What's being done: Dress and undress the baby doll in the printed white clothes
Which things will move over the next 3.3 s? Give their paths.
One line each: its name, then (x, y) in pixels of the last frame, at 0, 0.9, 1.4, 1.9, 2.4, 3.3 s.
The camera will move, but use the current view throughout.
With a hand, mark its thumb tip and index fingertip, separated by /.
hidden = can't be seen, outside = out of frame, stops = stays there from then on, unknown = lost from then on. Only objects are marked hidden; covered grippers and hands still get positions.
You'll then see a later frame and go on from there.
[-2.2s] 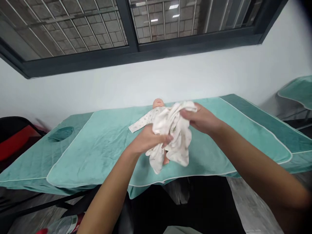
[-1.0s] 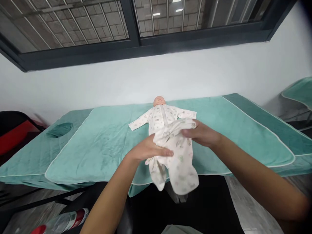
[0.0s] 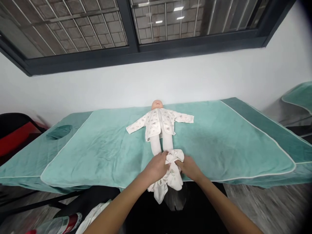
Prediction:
printed white baby pants: (169, 174) (170, 171) (170, 164) (168, 149) (165, 138) (156, 143)
left hand: (171, 163)/(172, 156) (172, 160)/(176, 153) (170, 155)/(170, 149) (165, 133)/(165, 131) (160, 123)/(159, 123) (152, 130)/(154, 125)
right hand: (175, 159)/(174, 163) (174, 156)/(171, 153) (177, 152)/(176, 150) (174, 133)/(174, 133) (172, 129)/(173, 129) (154, 133)/(158, 134)

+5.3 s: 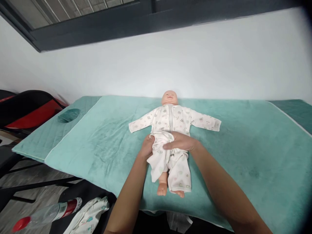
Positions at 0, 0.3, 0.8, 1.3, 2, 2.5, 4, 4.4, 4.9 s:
printed white baby pants: (169, 160) (172, 158) (173, 160) (173, 182) (168, 188) (169, 188) (165, 175) stops
printed white baby shirt: (171, 120) (171, 120) (171, 120) (171, 120) (171, 120) (171, 120) (170, 125) (171, 123) (169, 126)
left hand: (158, 136)/(159, 139) (165, 144)/(166, 137) (169, 139)/(168, 138) (164, 180)/(161, 165) (152, 198)/(148, 182) (155, 204)/(152, 189) (159, 140)/(156, 136) (156, 131)/(156, 130) (135, 138)/(136, 133)
right hand: (163, 149)/(158, 145) (170, 138)/(162, 139) (171, 150)/(163, 145) (163, 172)/(166, 167) (163, 183)/(159, 173) (165, 187)/(160, 175) (178, 129)/(181, 133) (181, 126)/(183, 131) (207, 121)/(205, 114)

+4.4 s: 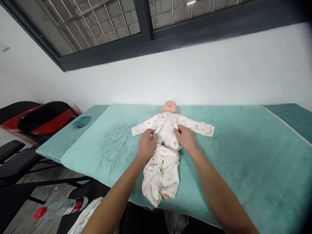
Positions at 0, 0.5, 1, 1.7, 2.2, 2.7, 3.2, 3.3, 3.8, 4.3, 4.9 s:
printed white baby pants: (161, 173) (161, 173) (161, 173) (160, 176) (164, 165) (166, 165) (165, 159) (165, 158) (165, 159) (167, 159) (169, 160)
left hand: (154, 134)/(154, 132) (137, 140)/(138, 136) (152, 126)/(152, 120) (157, 152)/(154, 152) (154, 129)/(154, 128) (156, 129)/(156, 125) (153, 125)/(154, 126) (153, 127)/(153, 130) (151, 134)/(154, 134) (156, 131)/(152, 129) (156, 132)/(154, 128)
right hand: (175, 129)/(177, 134) (199, 125)/(197, 119) (189, 121)/(188, 116) (157, 158)/(163, 155) (175, 137)/(179, 141) (175, 129)/(173, 127) (170, 121)/(173, 124) (173, 122)/(177, 125) (177, 136)/(177, 133) (177, 131)/(180, 130) (181, 126)/(184, 125)

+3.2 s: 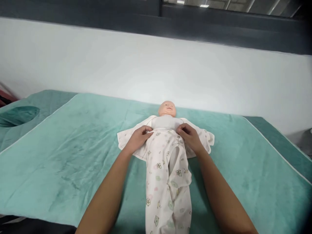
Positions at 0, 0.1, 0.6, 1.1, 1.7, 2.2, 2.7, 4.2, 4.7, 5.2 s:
left hand: (152, 132)/(152, 133) (153, 134)/(151, 137) (151, 144)/(153, 143) (156, 139)/(150, 136) (156, 141)/(153, 136) (155, 136)/(154, 134) (160, 134)/(159, 133) (154, 132)/(156, 132) (153, 134)/(155, 134) (153, 129)/(153, 131)
right hand: (177, 129)/(178, 133) (180, 130)/(183, 134) (186, 148)/(185, 144) (184, 141)/(189, 141) (186, 134)/(190, 133) (186, 131)/(185, 132) (177, 134)/(180, 138) (171, 135)/(178, 136) (167, 135)/(170, 139) (179, 129)/(179, 129)

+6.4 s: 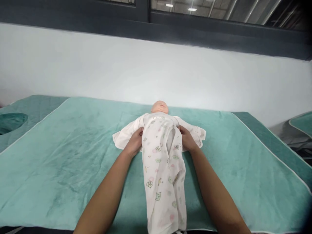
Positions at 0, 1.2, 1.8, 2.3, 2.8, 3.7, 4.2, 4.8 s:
left hand: (150, 137)/(151, 132) (147, 127)/(146, 127) (142, 132)/(142, 126) (146, 136)/(149, 133) unknown
right hand: (175, 134)/(178, 134) (164, 122)/(164, 121) (150, 117)/(154, 115) (174, 125)/(173, 127) (172, 133)/(171, 131) (173, 131)/(174, 131) (172, 129)/(173, 129) (169, 120)/(169, 120)

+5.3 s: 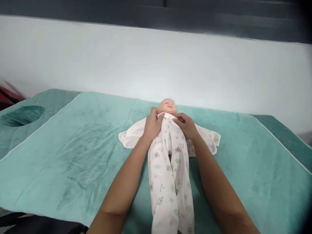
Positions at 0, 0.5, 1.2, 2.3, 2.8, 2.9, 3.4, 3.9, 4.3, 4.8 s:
printed white baby pants: (170, 172) (169, 169) (169, 172) (174, 168) (174, 169) (175, 169) (171, 169) (171, 166) stops
left hand: (161, 114)/(159, 114) (157, 114)/(157, 116) (150, 127)/(153, 124) (163, 137)/(165, 129) (164, 136)/(165, 128) (165, 137)/(165, 128) (165, 133)/(164, 127) (161, 129)/(162, 125) (156, 127)/(159, 125) (159, 129)/(161, 127)
right hand: (174, 119)/(174, 120) (177, 118)/(178, 120) (184, 132)/(182, 131) (182, 133)/(181, 131) (182, 131)/(177, 128) (182, 132)/(177, 129) (181, 138)/(176, 134) (179, 133)/(177, 126) (179, 133)/(175, 129) (181, 133)/(179, 129)

